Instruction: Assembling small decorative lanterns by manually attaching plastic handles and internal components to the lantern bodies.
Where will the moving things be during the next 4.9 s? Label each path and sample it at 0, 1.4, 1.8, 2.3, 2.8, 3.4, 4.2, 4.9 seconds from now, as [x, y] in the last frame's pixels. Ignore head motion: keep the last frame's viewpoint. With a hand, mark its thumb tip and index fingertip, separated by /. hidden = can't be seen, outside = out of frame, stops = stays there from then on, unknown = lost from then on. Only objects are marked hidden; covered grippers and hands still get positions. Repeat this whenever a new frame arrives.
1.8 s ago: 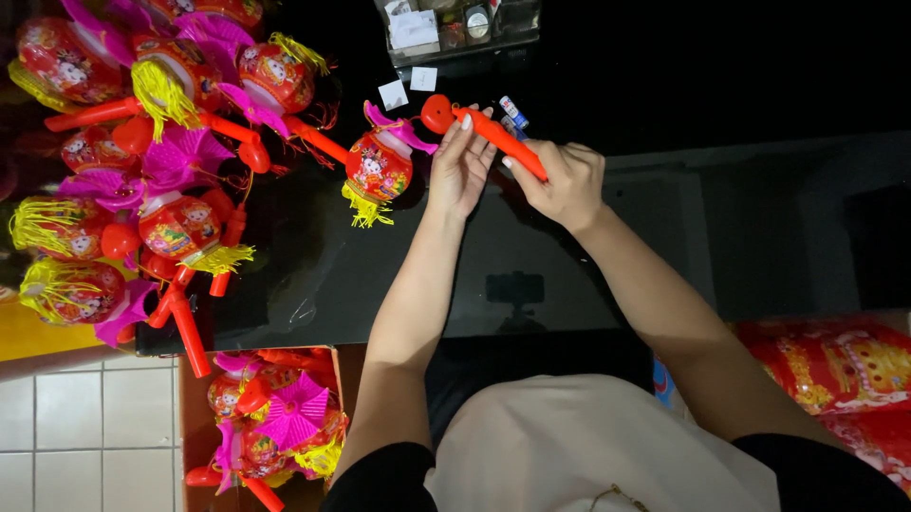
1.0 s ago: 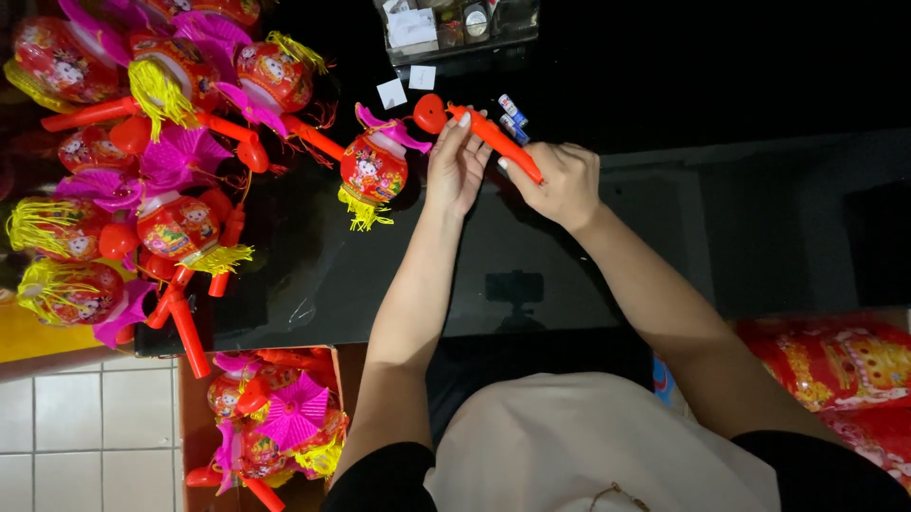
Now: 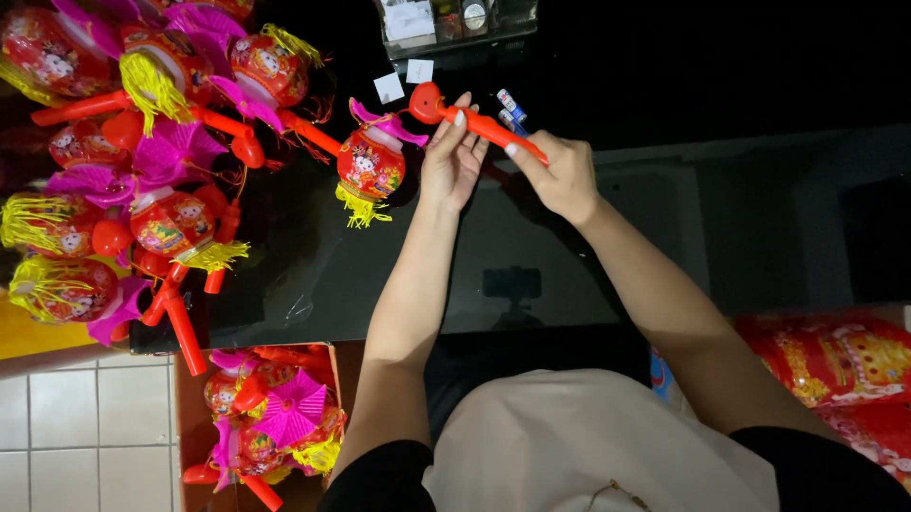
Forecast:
left hand: [462, 117]/[466, 100] [478, 120]/[477, 101] [475, 119]/[475, 100] [469, 116]/[469, 100] [469, 116]/[470, 101] [475, 118]/[475, 103] [479, 121]/[478, 106] [490, 140]/[486, 112]
right hand: [513, 145]/[521, 154] [507, 157]/[520, 144] [501, 159]/[512, 133] [504, 155]/[515, 135] [510, 150]/[516, 142] [512, 140]/[510, 151] [500, 159]/[513, 136] [520, 146]/[516, 144]

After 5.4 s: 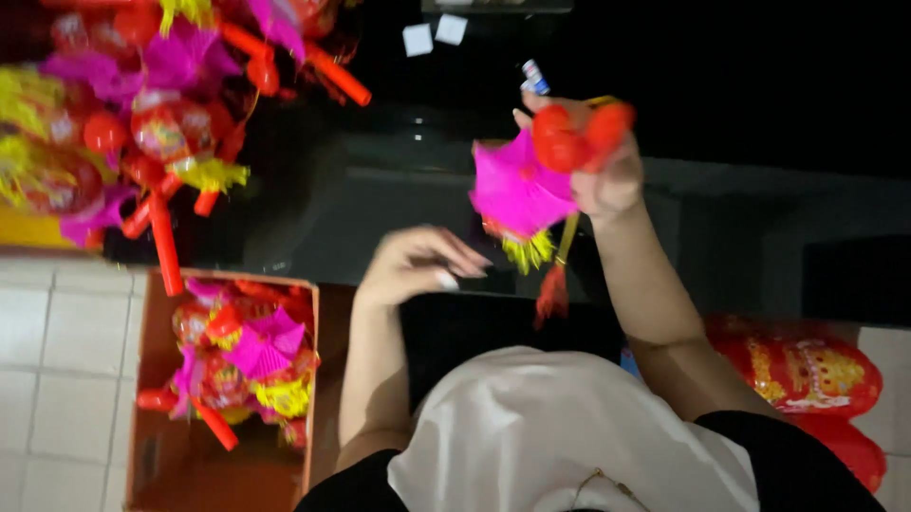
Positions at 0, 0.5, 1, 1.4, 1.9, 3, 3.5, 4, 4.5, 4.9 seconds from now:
red lantern with pink roof and yellow tassel: [522, 199] [380, 292] [195, 378] [194, 352] [216, 372] stops
red plastic handle tube: [605, 131] [419, 181] [250, 307] [238, 290] hidden [279, 285] stops
red lantern with pink roof and yellow tassel: [171, 128] hidden hidden hidden hidden [333, 124] [533, 119] [502, 128] [492, 136] [498, 145]
red plastic handle tube: hidden hidden hidden hidden hidden hidden [572, 169] [574, 153] [566, 140] [565, 140]
left hand: [455, 288]/[468, 256] [394, 324]/[384, 274] [206, 363]/[155, 401] [222, 333]/[149, 378] unknown
right hand: [604, 150]/[568, 114] [416, 199]/[397, 189] [270, 320]/[234, 301] [279, 335]/[254, 318] [494, 152]/[490, 134] [500, 184]/[574, 88] [550, 169]/[562, 95] [582, 121]/[544, 117] [578, 112]/[541, 138] [569, 126]/[545, 127]

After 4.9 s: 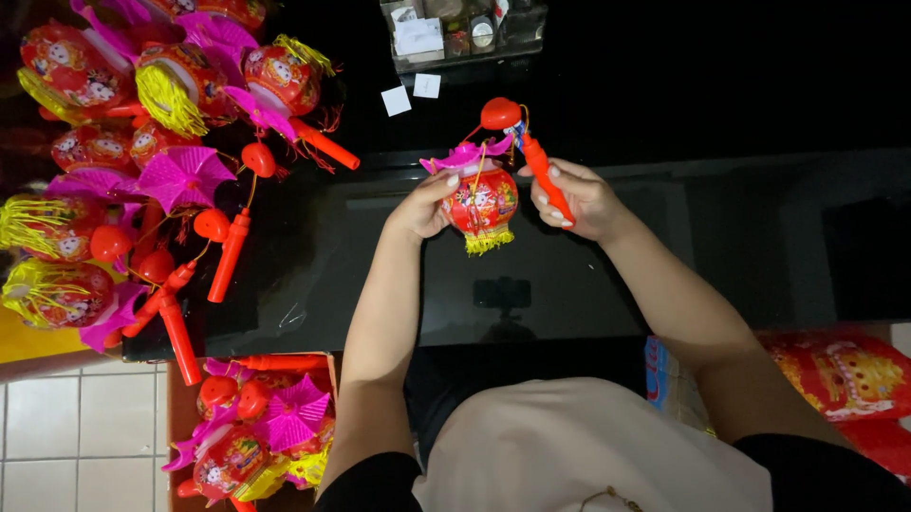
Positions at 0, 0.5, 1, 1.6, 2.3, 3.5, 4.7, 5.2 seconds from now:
red lantern with pink roof and yellow tassel: [481, 198] [480, 197] [479, 199] [476, 198] [504, 210] [620, 415] [494, 245] [403, 239]
red plastic handle tube: [548, 183] [549, 179] [546, 179] [544, 190] [531, 205] [589, 264] [526, 220] [535, 202]
left hand: [461, 181]/[482, 165] [458, 177]/[478, 162] [458, 178]/[475, 163] [455, 180]/[477, 161] [470, 201]/[489, 167] [528, 316]/[543, 340] [435, 210]/[483, 216] [410, 224]/[358, 214]
right hand: [550, 169]/[526, 173] [553, 161]/[529, 173] [551, 160]/[526, 173] [542, 174]/[521, 176] [529, 186]/[509, 177] [611, 323]/[571, 311] [524, 203]/[515, 194] [535, 176]/[513, 194]

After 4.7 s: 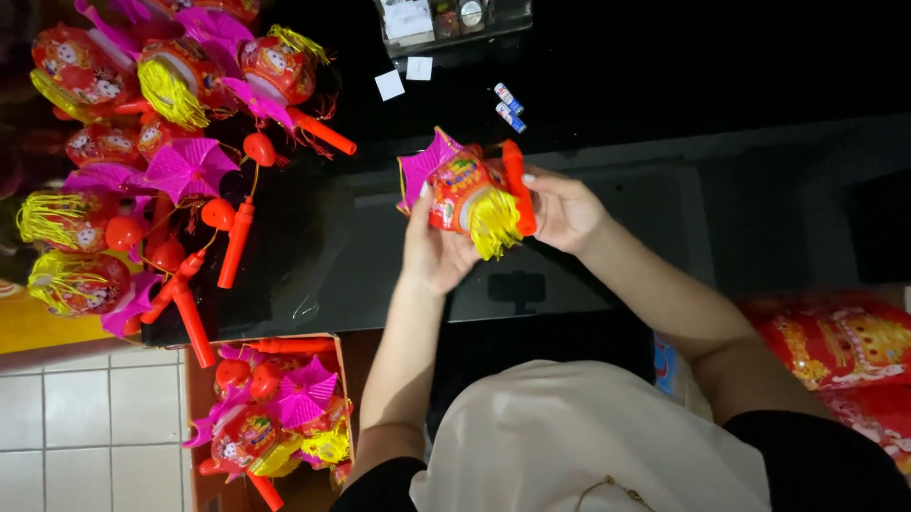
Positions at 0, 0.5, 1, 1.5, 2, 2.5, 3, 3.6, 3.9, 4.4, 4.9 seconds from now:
red lantern with pink roof and yellow tassel: [464, 192] [382, 196] [335, 163] stops
red plastic handle tube: [518, 191] [528, 173] [538, 171] [519, 173] [500, 150] stops
left hand: [426, 182]/[476, 188] [404, 198]/[354, 192] [509, 146]/[519, 129] [500, 159]/[509, 136] [463, 138]/[466, 118] stops
right hand: [515, 174]/[507, 165] [527, 147]/[506, 166] [534, 150]/[522, 163] [518, 163]/[515, 184] [526, 160]/[512, 150] [529, 157]/[531, 174] [529, 156]/[527, 152] [521, 166]/[521, 144] [527, 160]/[516, 151] [529, 159]/[516, 158] [536, 154]/[522, 144]

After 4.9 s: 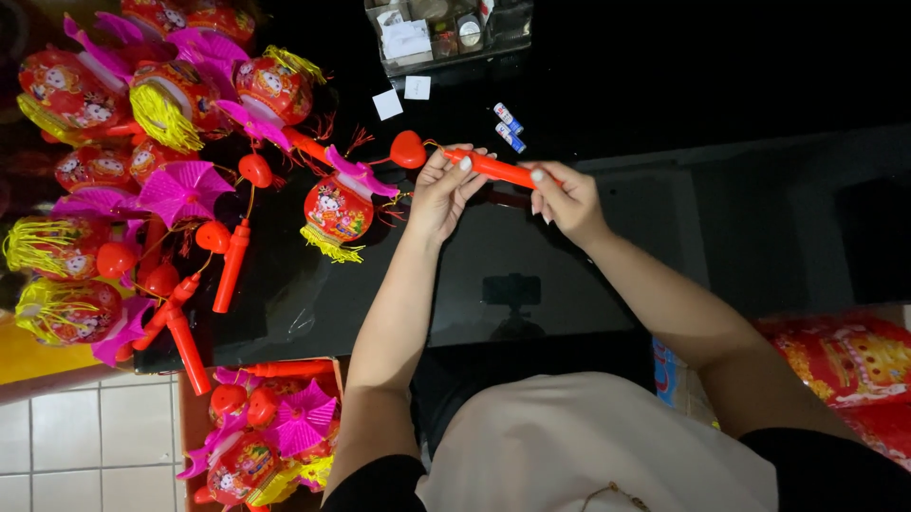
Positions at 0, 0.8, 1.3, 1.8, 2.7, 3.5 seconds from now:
red plastic handle tube: [505, 172] [484, 165] [474, 176] [470, 176] [483, 188] [479, 188]
blue and white battery: [508, 118] [508, 118] hidden hidden [538, 119] [518, 141]
left hand: [469, 160]/[470, 144] [476, 161]/[462, 156] [471, 161]/[457, 165] [470, 161]/[458, 165] [491, 182]/[467, 176] [491, 185]/[464, 175]
right hand: [538, 175]/[524, 165] [509, 187]/[506, 153] [488, 134]/[485, 99] [495, 135]/[502, 130] [508, 126]/[516, 107] [492, 141]/[486, 139]

